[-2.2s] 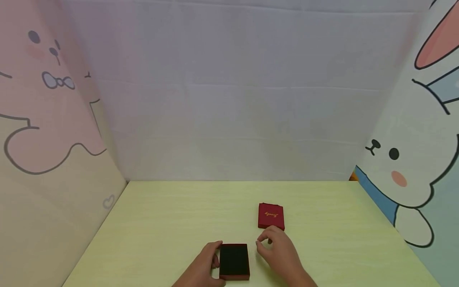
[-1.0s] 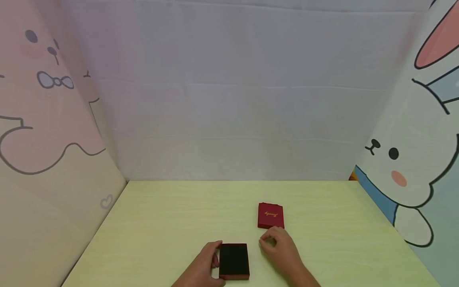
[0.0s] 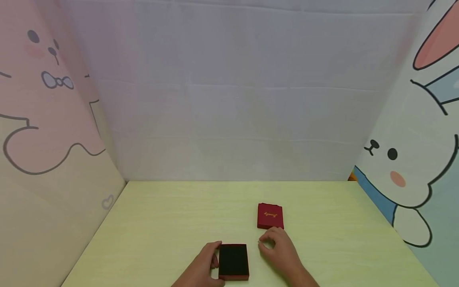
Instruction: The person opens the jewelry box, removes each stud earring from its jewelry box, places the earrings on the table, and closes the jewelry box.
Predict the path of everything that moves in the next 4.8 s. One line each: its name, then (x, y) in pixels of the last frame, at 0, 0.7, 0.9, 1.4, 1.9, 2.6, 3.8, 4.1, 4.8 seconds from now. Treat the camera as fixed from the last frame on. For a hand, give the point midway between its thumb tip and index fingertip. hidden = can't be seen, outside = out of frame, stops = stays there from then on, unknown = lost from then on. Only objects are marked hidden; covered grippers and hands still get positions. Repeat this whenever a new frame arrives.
right hand: (257, 244) (258, 238) (257, 232) (263, 214) (270, 211) (267, 214) (265, 217) (266, 216) (263, 219)

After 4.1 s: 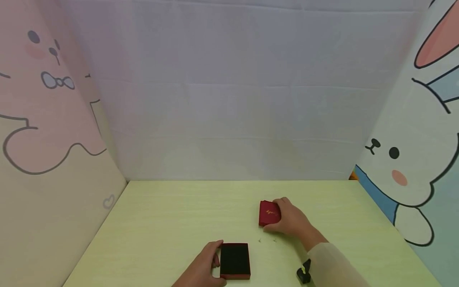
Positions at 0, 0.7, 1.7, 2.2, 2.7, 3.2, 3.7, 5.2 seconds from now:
red jewelry box lid with gold lettering: (271, 214) (268, 216) (247, 245) (240, 253) (235, 256) (235, 257) stops
right hand: (267, 215) (264, 219) (242, 246) (234, 254) (229, 258) (228, 258) (228, 259) (227, 264)

